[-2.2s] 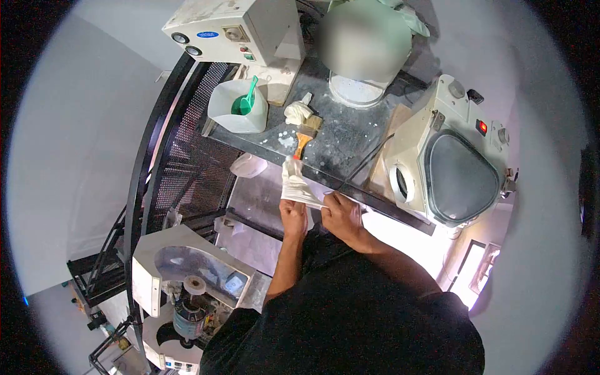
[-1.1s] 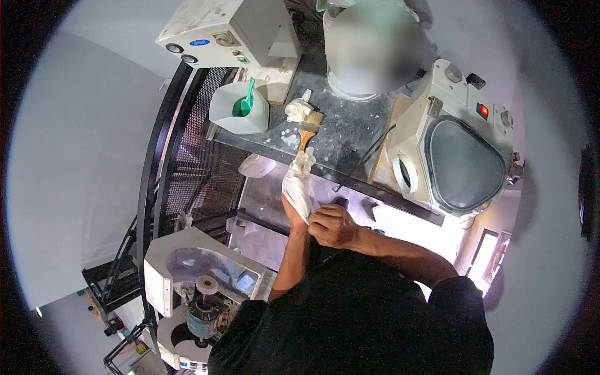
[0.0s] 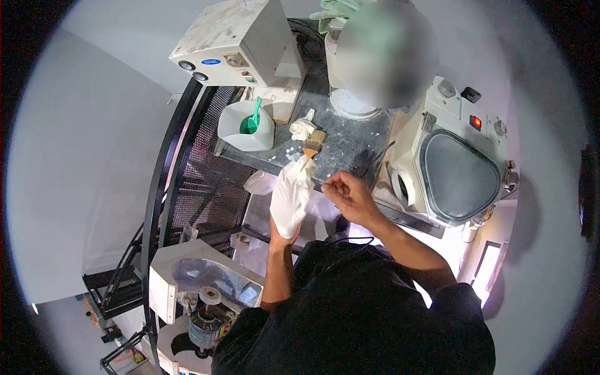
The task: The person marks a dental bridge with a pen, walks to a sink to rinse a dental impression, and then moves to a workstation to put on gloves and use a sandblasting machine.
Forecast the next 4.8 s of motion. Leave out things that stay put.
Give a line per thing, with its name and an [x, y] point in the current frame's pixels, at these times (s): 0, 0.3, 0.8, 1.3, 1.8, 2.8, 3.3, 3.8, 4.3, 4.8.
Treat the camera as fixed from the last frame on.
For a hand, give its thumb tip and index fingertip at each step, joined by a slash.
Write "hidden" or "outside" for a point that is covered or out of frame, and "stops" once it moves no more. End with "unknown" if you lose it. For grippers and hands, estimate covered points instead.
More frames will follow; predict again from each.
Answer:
white latex glove: [292, 197] [304, 206] [310, 211] [316, 199] [300, 192] [324, 185] [309, 183] [299, 188] [293, 200] [294, 197]
left hand: [309, 191]/[302, 171] [326, 219]/[310, 190] [333, 222]/[328, 191] [323, 210]/[323, 200] [283, 191]/[304, 181] [310, 178]/[332, 174] [295, 178]/[311, 166] [271, 175]/[303, 152] [263, 179]/[296, 154] [267, 179]/[303, 160]
right hand: [323, 187]/[327, 189] [317, 202]/[326, 205] [330, 195]/[335, 201] [334, 181]/[333, 192] [311, 216]/[319, 206] [334, 200]/[336, 193] [320, 214]/[321, 208] [310, 220]/[312, 217] [333, 163]/[331, 171] [336, 169]/[335, 180]

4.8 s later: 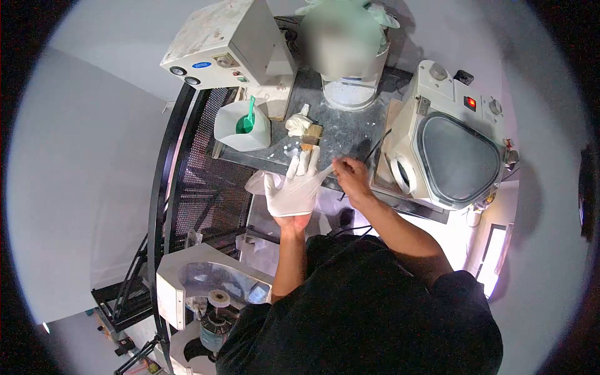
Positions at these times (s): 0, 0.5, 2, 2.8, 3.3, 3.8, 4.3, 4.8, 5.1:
white latex glove: [294, 191] [296, 181] [317, 192] [315, 168] [288, 156] [312, 156] [292, 160] [316, 178] [315, 179]
left hand: [266, 175]/[301, 153] [274, 169]/[305, 156] [279, 167]/[328, 140] [294, 147]/[315, 128] [299, 126]/[282, 96] [304, 127]/[317, 120] [316, 136]/[290, 103] [330, 169]/[328, 168] [327, 170]/[328, 168]
right hand: [334, 161]/[334, 171] [308, 210]/[309, 199] [367, 151]/[368, 160] [325, 209]/[328, 197] [314, 213]/[316, 206] [324, 208]/[327, 202] [414, 153]/[417, 138] [472, 107]/[474, 101] [484, 110]/[483, 105]

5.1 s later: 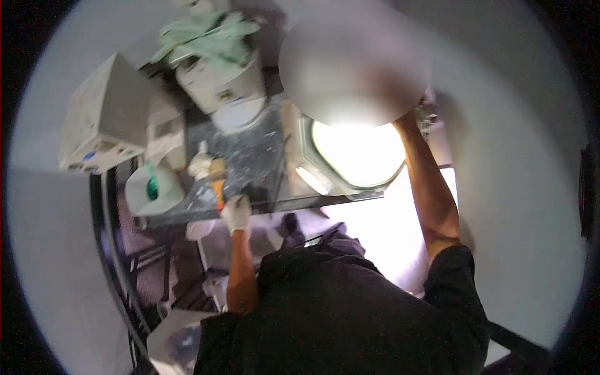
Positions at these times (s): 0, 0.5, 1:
white latex glove: [236, 213] [229, 224] [232, 227]
left hand: [243, 200]/[244, 197] [232, 205]/[235, 203] [238, 213]/[238, 211]
right hand: [379, 78]/[377, 73] [416, 92]/[425, 94] [420, 90]/[424, 86]

